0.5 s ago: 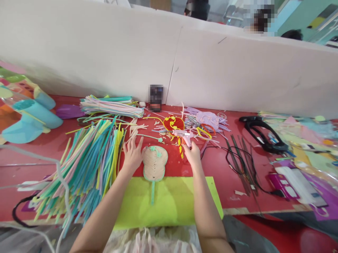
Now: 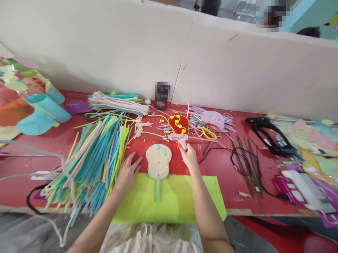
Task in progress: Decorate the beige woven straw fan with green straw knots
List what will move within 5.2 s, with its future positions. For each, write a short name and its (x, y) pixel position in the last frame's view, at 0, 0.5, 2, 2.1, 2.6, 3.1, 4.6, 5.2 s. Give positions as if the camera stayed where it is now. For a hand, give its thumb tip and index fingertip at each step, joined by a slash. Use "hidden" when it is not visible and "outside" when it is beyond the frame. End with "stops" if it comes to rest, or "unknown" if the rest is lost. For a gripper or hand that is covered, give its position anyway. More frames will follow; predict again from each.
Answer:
left hand: (139, 165)/(143, 157) (139, 174)/(139, 162) (146, 156)/(146, 148) (146, 154)/(146, 146) (146, 151)/(146, 143) (141, 155)/(141, 150) (154, 136)/(154, 135) (157, 125)/(157, 126)

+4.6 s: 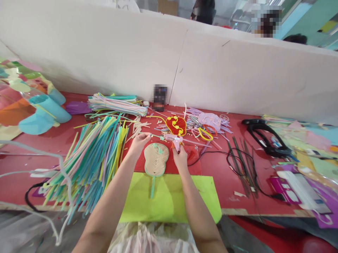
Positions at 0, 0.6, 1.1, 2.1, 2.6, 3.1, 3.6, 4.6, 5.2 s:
pink hot glue gun: (176, 141) (180, 140) (180, 140) (179, 139) (180, 139) (182, 138) (186, 138) (189, 138) (189, 138)
left hand: (151, 136)/(152, 135) (154, 126)/(154, 127) (152, 124)/(152, 122) (153, 136)/(154, 138) (150, 136)/(153, 132) (151, 140)/(152, 138) (150, 140)/(149, 143) (147, 140)/(148, 143) (145, 134)/(163, 137)
right hand: (174, 148)/(176, 145) (179, 147)/(180, 145) (178, 147)/(179, 144) (177, 147)/(179, 145) (179, 146)/(179, 147) (179, 146)/(181, 148) (183, 146)/(185, 149) (186, 146)/(187, 147) (186, 145)/(187, 147)

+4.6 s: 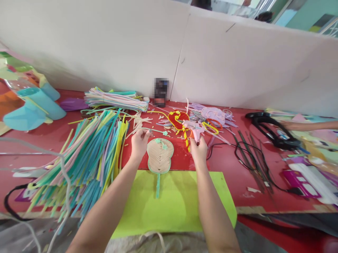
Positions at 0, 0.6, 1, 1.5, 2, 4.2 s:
left hand: (150, 132)/(151, 135) (148, 122)/(169, 125) (144, 129)/(167, 129) (146, 131)/(164, 134) (158, 138)/(157, 141) (167, 131)/(165, 131)

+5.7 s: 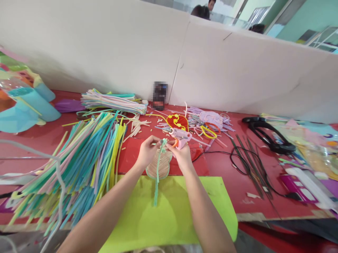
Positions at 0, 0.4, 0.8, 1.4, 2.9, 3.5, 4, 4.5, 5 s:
pink hot glue gun: (181, 136) (182, 136) (181, 137) (180, 137) (182, 137) (195, 133) (193, 139) (192, 144) (192, 144)
right hand: (167, 144)/(168, 143) (168, 143)/(170, 142) (168, 144)/(169, 141) (165, 145)/(167, 142) (167, 144)/(169, 142) (181, 138)/(184, 140) unknown

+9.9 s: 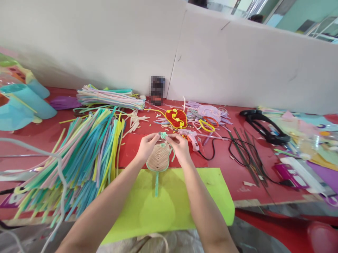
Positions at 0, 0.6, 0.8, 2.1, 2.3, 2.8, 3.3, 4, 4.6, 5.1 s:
pink hot glue gun: (191, 137) (191, 137) (191, 137) (191, 137) (191, 137) (191, 137) (190, 134) (187, 128) (178, 132) (177, 132)
green straw knot with long tail: (163, 135) (162, 133) (165, 136) (171, 149) (171, 149) (163, 142) (162, 139) (164, 140) stops
left hand: (161, 135)/(163, 135) (161, 134)/(160, 134) (163, 135)/(162, 136) (171, 149)/(170, 150) (172, 149)/(170, 149) (162, 141)/(162, 141) (162, 140)/(161, 140) (163, 140)/(163, 141) (160, 139)/(163, 142) (163, 141)/(164, 143)
right hand: (167, 137)/(166, 136) (171, 136)/(168, 137) (172, 138)/(169, 140) (179, 155)/(174, 153) (179, 154)/(174, 151) (197, 140)/(199, 143) (187, 138)/(193, 140) (178, 135)/(182, 140) (168, 141)/(169, 142) (166, 141)/(168, 141)

